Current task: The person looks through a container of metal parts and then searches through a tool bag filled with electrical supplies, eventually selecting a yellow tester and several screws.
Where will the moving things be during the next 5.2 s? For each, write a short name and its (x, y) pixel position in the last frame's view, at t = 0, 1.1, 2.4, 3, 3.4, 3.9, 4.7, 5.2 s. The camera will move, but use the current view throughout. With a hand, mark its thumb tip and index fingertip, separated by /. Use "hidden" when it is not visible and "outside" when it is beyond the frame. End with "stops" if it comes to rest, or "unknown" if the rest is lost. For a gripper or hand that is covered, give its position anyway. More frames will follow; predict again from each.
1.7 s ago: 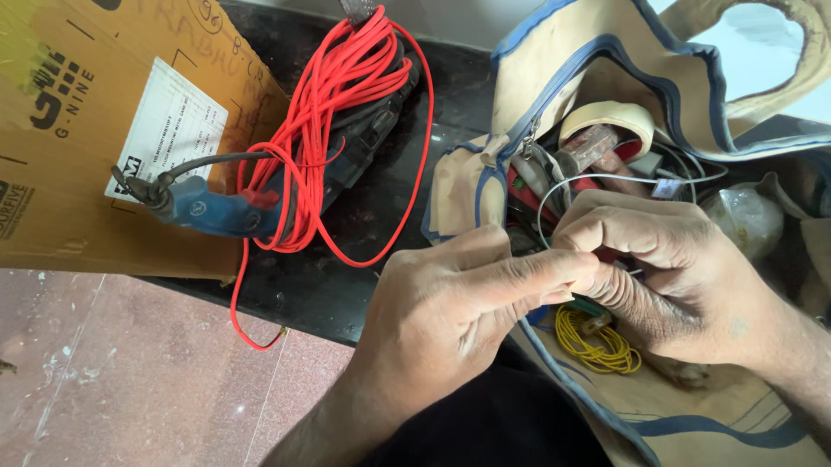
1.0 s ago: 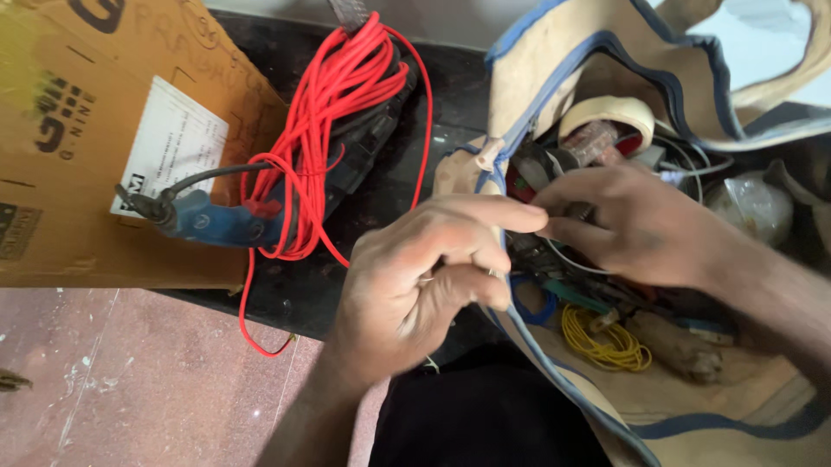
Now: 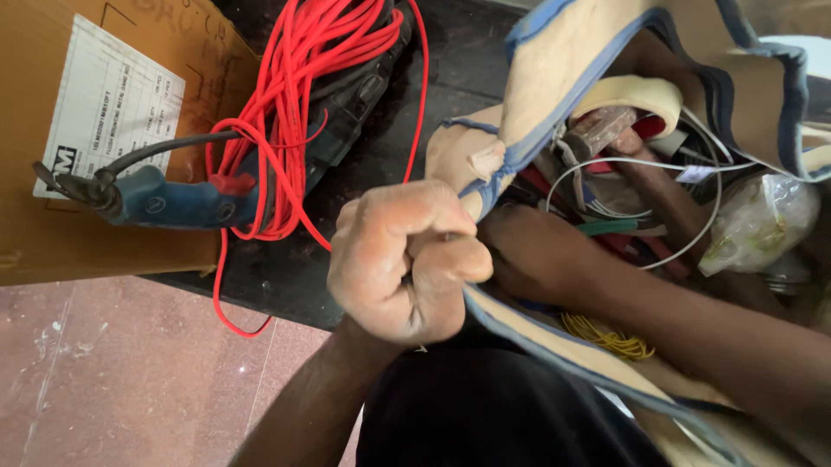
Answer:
beige canvas tool bag with blue trim: (656, 221) (650, 220) (676, 217) (739, 275) (700, 257) (696, 258) (683, 263) (659, 246)
yellow tester screwdriver: hidden hidden hidden (424, 177) (428, 169) (343, 193) (278, 211) (305, 221)
dark metal screw: (452, 237) (459, 272) (488, 251) hidden hidden hidden hidden hidden
left hand: (473, 226)/(451, 214) (469, 251)/(466, 261) (518, 243)/(502, 222) (630, 323)/(582, 268) (547, 213)/(542, 214) (476, 238)/(460, 242) (459, 269)/(424, 243) (463, 269)/(444, 262)
right hand: (482, 264)/(481, 251) (487, 226)/(477, 214) (471, 239)/(461, 219) (452, 230)/(441, 220) (445, 213)/(431, 205) (462, 221)/(467, 211) (467, 197)/(455, 172) (456, 199)/(463, 197)

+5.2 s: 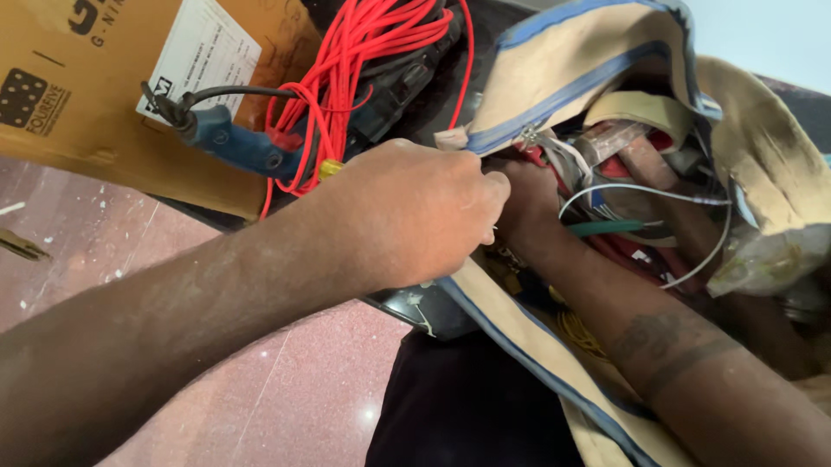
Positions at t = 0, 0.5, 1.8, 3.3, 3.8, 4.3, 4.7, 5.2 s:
beige canvas tool bag with blue trim: (656, 233) (653, 237) (657, 242) (657, 244) (653, 241) (654, 241) (658, 252) (658, 252)
yellow tester screwdriver: (331, 170) (329, 167) hidden hidden hidden hidden (406, 235) (449, 280)
left hand: (466, 239)/(450, 230) (485, 228)/(463, 203) (500, 208)/(484, 194) (541, 249)/(509, 231) (532, 236)/(493, 219) (515, 226)/(494, 208) (365, 100)/(390, 111) (413, 169)/(456, 144)
right hand: (482, 196)/(490, 195) (481, 196)/(486, 178) (507, 222)/(491, 201) (451, 244)/(446, 235) (464, 178)/(453, 180) (445, 199)/(435, 198) (586, 189)/(576, 194) (510, 176)/(509, 165)

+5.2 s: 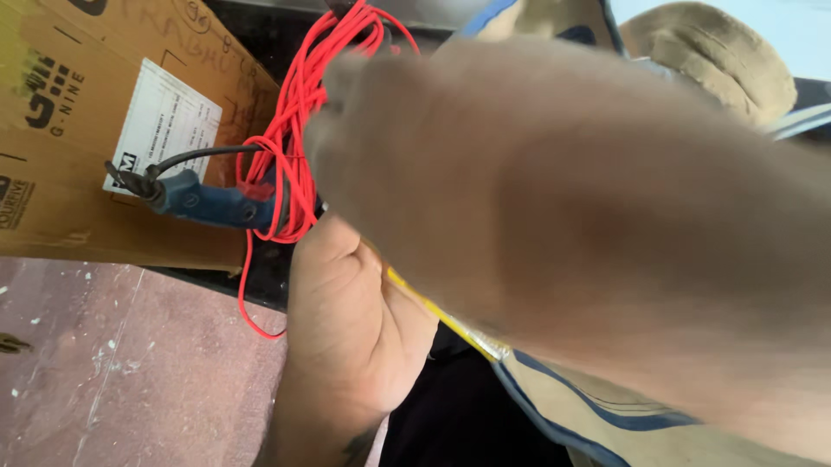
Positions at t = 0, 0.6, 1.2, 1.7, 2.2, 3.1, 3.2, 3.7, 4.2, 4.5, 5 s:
beige canvas tool bag with blue trim: (636, 240) (636, 240) (636, 240) (631, 242) (610, 238) (610, 220) (609, 216) (611, 211) stops
yellow tester screwdriver: (426, 305) (397, 338) (371, 339) (382, 354) hidden hidden hidden hidden hidden hidden hidden
left hand: (375, 204)/(412, 174) (345, 195)/(380, 187) (332, 241)/(356, 232) (358, 248)/(389, 259) (413, 248)/(422, 190) (429, 230)/(448, 183) (420, 235)/(445, 183) (432, 231)/(453, 184) (434, 234)/(460, 181) (438, 231)/(458, 171) (442, 225)/(463, 173)
right hand: (457, 201)/(457, 190) (594, 277)/(606, 274) (621, 250)/(586, 220) (514, 363)/(498, 345) (517, 307)/(486, 287) (470, 267)/(456, 235) (468, 265)/(458, 243) (469, 267)/(447, 234) (475, 265)/(457, 235) (468, 247)/(462, 218) (461, 237)/(465, 226)

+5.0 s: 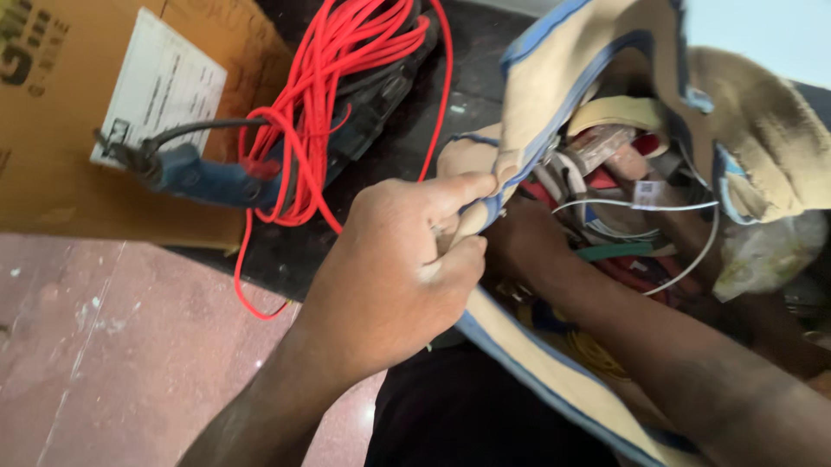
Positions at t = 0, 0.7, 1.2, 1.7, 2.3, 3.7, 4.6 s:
beige canvas tool bag with blue trim: (656, 233) (651, 243) (653, 249) (642, 234) (627, 237) (603, 234) (599, 236)
left hand: (474, 242)/(502, 185) (467, 250)/(495, 193) (462, 249)/(481, 188) (459, 244)/(479, 188) (459, 249)/(485, 195) (457, 242)/(490, 185) (457, 241)/(487, 183)
right hand: (472, 235)/(477, 223) (442, 207)/(442, 187) (503, 217)/(494, 196) (516, 259)/(513, 259) (475, 203)/(475, 193) (501, 233)/(505, 216) (500, 239)/(495, 213)

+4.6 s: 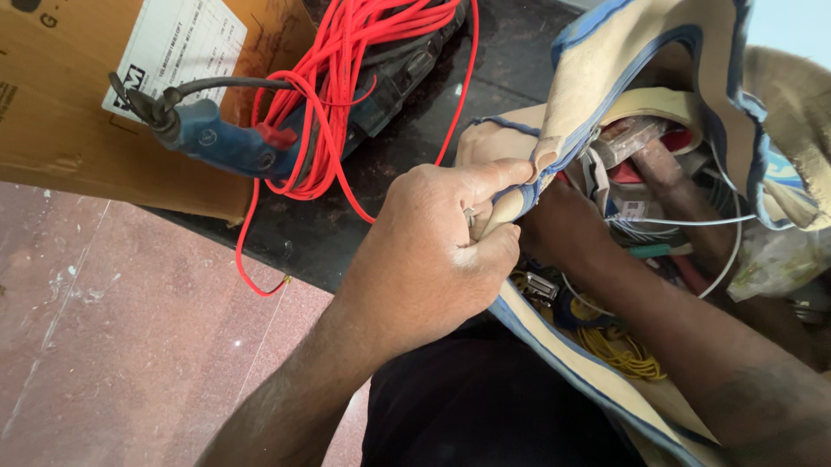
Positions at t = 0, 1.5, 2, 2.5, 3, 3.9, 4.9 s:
beige canvas tool bag with blue trim: (669, 233) (692, 261) (685, 260) (710, 270) (700, 257) (683, 242) (676, 233)
left hand: (506, 230)/(543, 170) (502, 233)/(538, 179) (510, 225)/(536, 160) (572, 229)/(586, 184) (534, 227)/(516, 210) (496, 269)/(481, 267) (514, 263)/(497, 264)
right hand: (515, 232)/(512, 206) (560, 204)/(542, 221) (554, 212)/(543, 235) (594, 212)/(562, 218) (497, 229)/(495, 210) (525, 216)/(533, 212) (507, 229)/(510, 217)

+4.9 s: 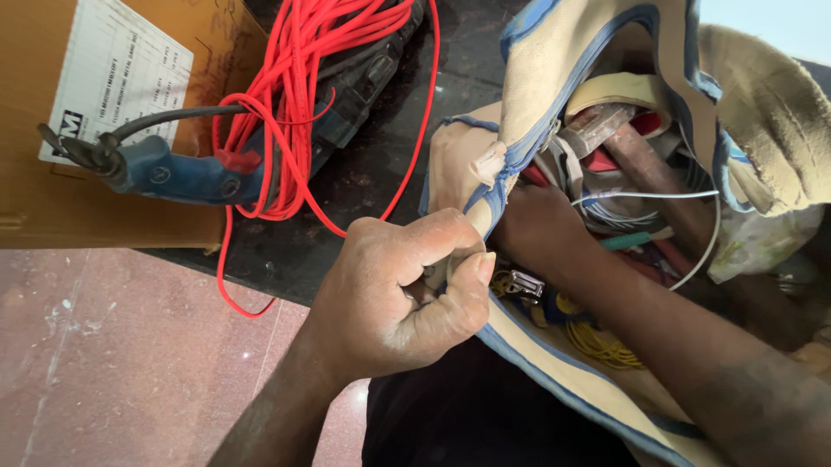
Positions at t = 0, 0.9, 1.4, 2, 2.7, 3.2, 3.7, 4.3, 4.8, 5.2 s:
beige canvas tool bag with blue trim: (649, 227) (641, 225) (640, 227) (650, 238) (661, 249) (653, 234) (647, 233) (668, 245) (670, 258) (678, 275)
pair of small metal screws: hidden hidden hidden hidden hidden hidden hidden (513, 201) (542, 232) (590, 274)
left hand: (488, 272)/(471, 274) (495, 277)/(478, 275) (495, 272)/(478, 277) (480, 263)/(464, 272) (458, 260)/(437, 280) (462, 275)/(451, 281) (467, 264)/(446, 287) (475, 252)/(446, 283) (481, 253)/(458, 276) (420, 211)/(424, 255)
right hand: (490, 225)/(493, 212) (509, 203)/(519, 188) (489, 226)/(507, 224) (476, 218)/(479, 204) (512, 213)/(504, 206) (459, 228)/(455, 217) (463, 238)/(457, 225) (520, 205)/(505, 207) (571, 144)/(486, 203) (634, 221)/(549, 238)

